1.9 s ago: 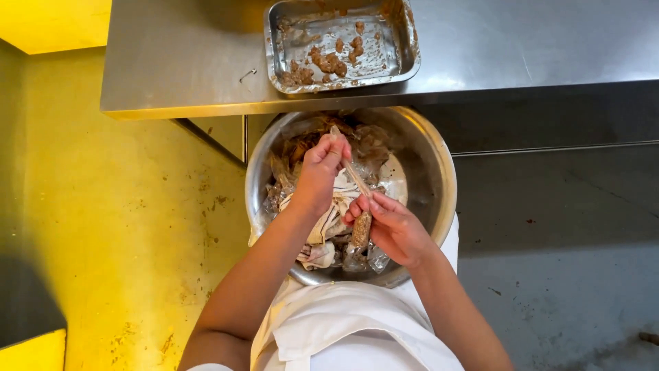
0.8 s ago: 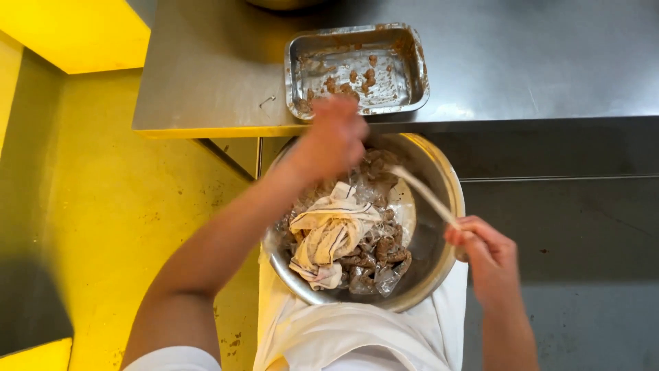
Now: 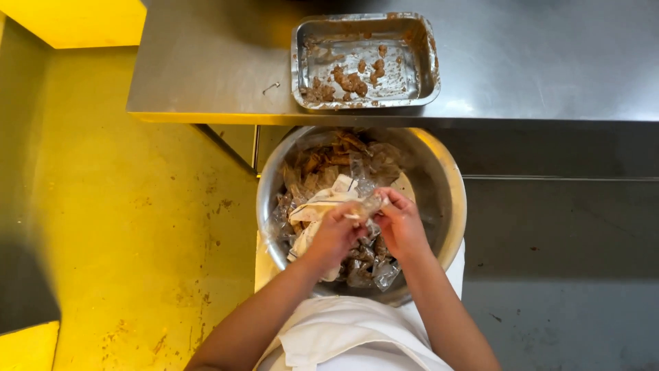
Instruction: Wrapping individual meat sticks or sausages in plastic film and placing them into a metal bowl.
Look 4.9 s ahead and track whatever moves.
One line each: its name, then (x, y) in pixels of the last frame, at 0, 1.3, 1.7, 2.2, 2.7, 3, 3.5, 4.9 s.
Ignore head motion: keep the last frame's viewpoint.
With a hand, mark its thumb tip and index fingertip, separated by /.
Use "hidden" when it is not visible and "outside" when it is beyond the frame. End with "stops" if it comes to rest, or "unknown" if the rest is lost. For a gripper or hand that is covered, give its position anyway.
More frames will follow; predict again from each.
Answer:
striped cream cloth: (321, 209) (321, 209) (321, 209) (348, 232) (332, 237) stops
plastic-wrapped sausage: (369, 206) (372, 236) (380, 242) (371, 218) (382, 198) hidden hidden hidden
plastic-wrapped sausage: hidden hidden hidden hidden hidden (372, 211) (392, 190) (379, 212)
left hand: (360, 204)/(366, 215) (371, 236)/(371, 235) (357, 195)/(359, 183) (365, 212)/(371, 218) (375, 214)/(383, 189) (350, 39)/outside (398, 188)/(400, 183) (373, 208)/(379, 201)
right hand: (377, 193)/(373, 195) (376, 237)/(373, 231) (381, 223)/(373, 224) (368, 231)/(363, 230) (401, 194)/(396, 184) (373, 215)/(370, 200) (389, 196)/(384, 192) (382, 208)/(380, 212)

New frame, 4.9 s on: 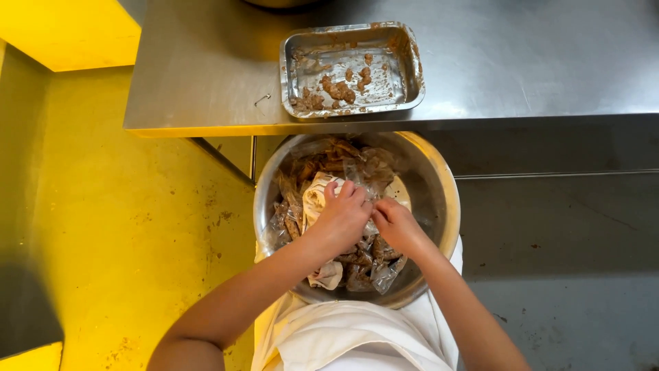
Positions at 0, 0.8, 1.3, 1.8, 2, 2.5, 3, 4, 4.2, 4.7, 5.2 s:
striped cream cloth: (321, 211) (321, 211) (321, 211) (321, 211) (321, 211) (321, 211) (321, 211) (321, 211) (321, 211) (343, 227) (319, 209)
safety pin: (263, 100) (263, 100) (263, 100) (260, 102) (252, 101) (231, 98) (207, 95) stops
plastic-wrapped sausage: (371, 214) (419, 203) (367, 197) (376, 199) (381, 193) (368, 194) (373, 206) (370, 224) (365, 237) (378, 199) (375, 182)
left hand: (364, 211)/(370, 204) (372, 179)/(370, 147) (361, 187)/(363, 196) (267, 131)/(261, 107) (272, 128)/(279, 127) (350, 161)/(353, 162) (365, 193)/(366, 190) (369, 227)/(372, 224) (369, 219)/(370, 213) (373, 197)/(368, 187) (365, 184)/(355, 152)
right hand: (373, 210)/(372, 215) (412, 195)/(412, 201) (370, 196)/(367, 195) (398, 191)/(395, 188) (404, 184)/(399, 181) (388, 185)/(385, 185) (382, 204)/(380, 203) (371, 223)/(368, 214) (370, 223)/(364, 219) (379, 201)/(374, 199) (382, 179)/(373, 171)

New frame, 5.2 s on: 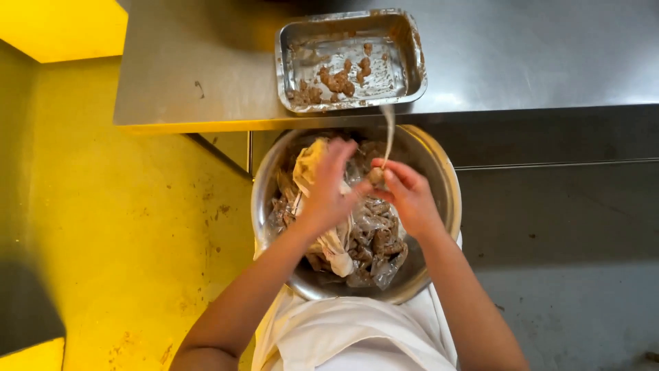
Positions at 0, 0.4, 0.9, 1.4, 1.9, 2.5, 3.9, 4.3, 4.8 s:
safety pin: (200, 90) (200, 90) (200, 90) (200, 90) (200, 90) (200, 90) (247, 92) (272, 110) (309, 136)
plastic-wrapped sausage: hidden (379, 240) (374, 214) (374, 231) (377, 205) (474, 215) (374, 181) (376, 174) (370, 174)
left hand: (367, 179)/(357, 145) (331, 32)/outside (389, 179)/(401, 180) (351, 146)/(360, 160) (373, 208)/(377, 199) (361, 100)/(374, 76) (260, 115)/(246, 100) (279, 118)/(280, 113) (307, 135)/(308, 123)
right hand: (384, 174)/(375, 165) (377, 226)/(377, 227) (389, 187)/(383, 185) (382, 209)/(375, 213) (381, 203)/(373, 208) (479, 192)/(466, 205) (397, 175)/(393, 174) (403, 165)/(398, 162) (395, 164)/(391, 163)

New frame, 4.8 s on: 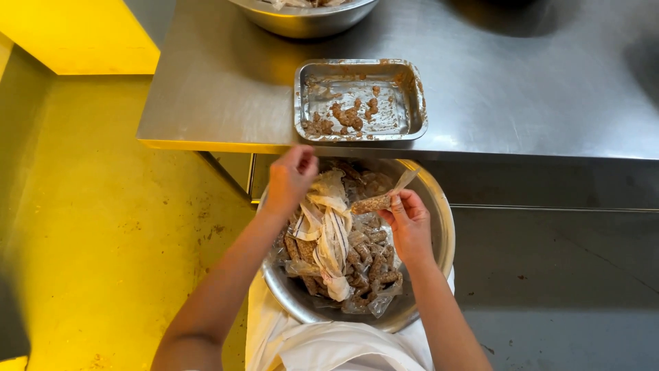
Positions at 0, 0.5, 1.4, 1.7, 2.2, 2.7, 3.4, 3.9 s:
safety pin: (320, 166) (359, 196) (274, 99) stops
plastic-wrapped sausage: (372, 204) (374, 204) (410, 177) (381, 235) (361, 282) (357, 273) (363, 254) (359, 238)
left hand: (316, 165)/(318, 154) (367, 202)/(380, 195) (317, 135)/(317, 116) (380, 242)/(381, 230) (356, 281)/(356, 279) (355, 270)/(356, 267) (361, 240)/(360, 239) (357, 227)/(357, 224)
right hand: (395, 197)/(391, 195) (386, 199)/(382, 198) (420, 169)/(418, 167) (384, 227)/(382, 224) (362, 279)/(366, 270) (357, 275)/(357, 268) (360, 248)/(354, 248) (361, 240)/(358, 247)

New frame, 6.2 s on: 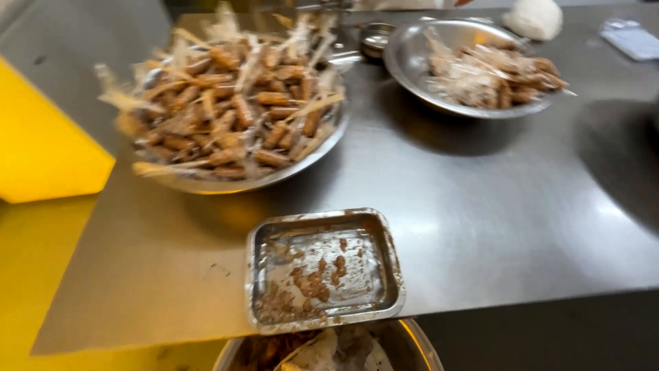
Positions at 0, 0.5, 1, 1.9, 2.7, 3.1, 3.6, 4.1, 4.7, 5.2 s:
striped cream cloth: (324, 357) (324, 357) (324, 357) (324, 357) outside outside stops
plastic-wrapped sausage: hidden hidden hidden hidden hidden (370, 336) outside outside outside outside

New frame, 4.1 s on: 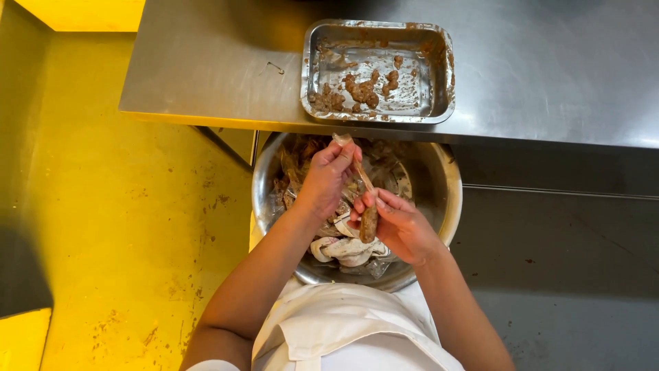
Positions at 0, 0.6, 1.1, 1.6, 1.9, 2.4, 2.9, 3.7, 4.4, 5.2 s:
striped cream cloth: (345, 239) (345, 239) (345, 239) (345, 239) (345, 239) (345, 239) (345, 239) (375, 217) (349, 221) (349, 221)
plastic-wrapped sausage: (369, 222) (368, 203) (462, 217) (374, 195) (371, 204) (374, 224) (376, 229) (353, 225) hidden hidden
plastic-wrapped sausage: hidden hidden hidden hidden hidden hidden hidden hidden (375, 155) (364, 187)
left hand: (354, 142)/(360, 158) (363, 216)/(364, 208) (330, 116)/(349, 91) (375, 204)/(384, 213) (372, 190)/(374, 201) (372, 227)/(373, 226) (376, 231)/(376, 228) (351, 217)/(355, 216) (334, 136)/(333, 122) (362, 183)/(363, 179)
right hand: (375, 200)/(367, 206) (368, 217)/(369, 222) (467, 209)/(453, 220) (381, 185)/(378, 184) (374, 202)/(374, 198) (378, 226)/(376, 219) (382, 232)/(379, 228) (358, 237)/(354, 242) (373, 163)/(372, 154) (359, 199)/(362, 191)

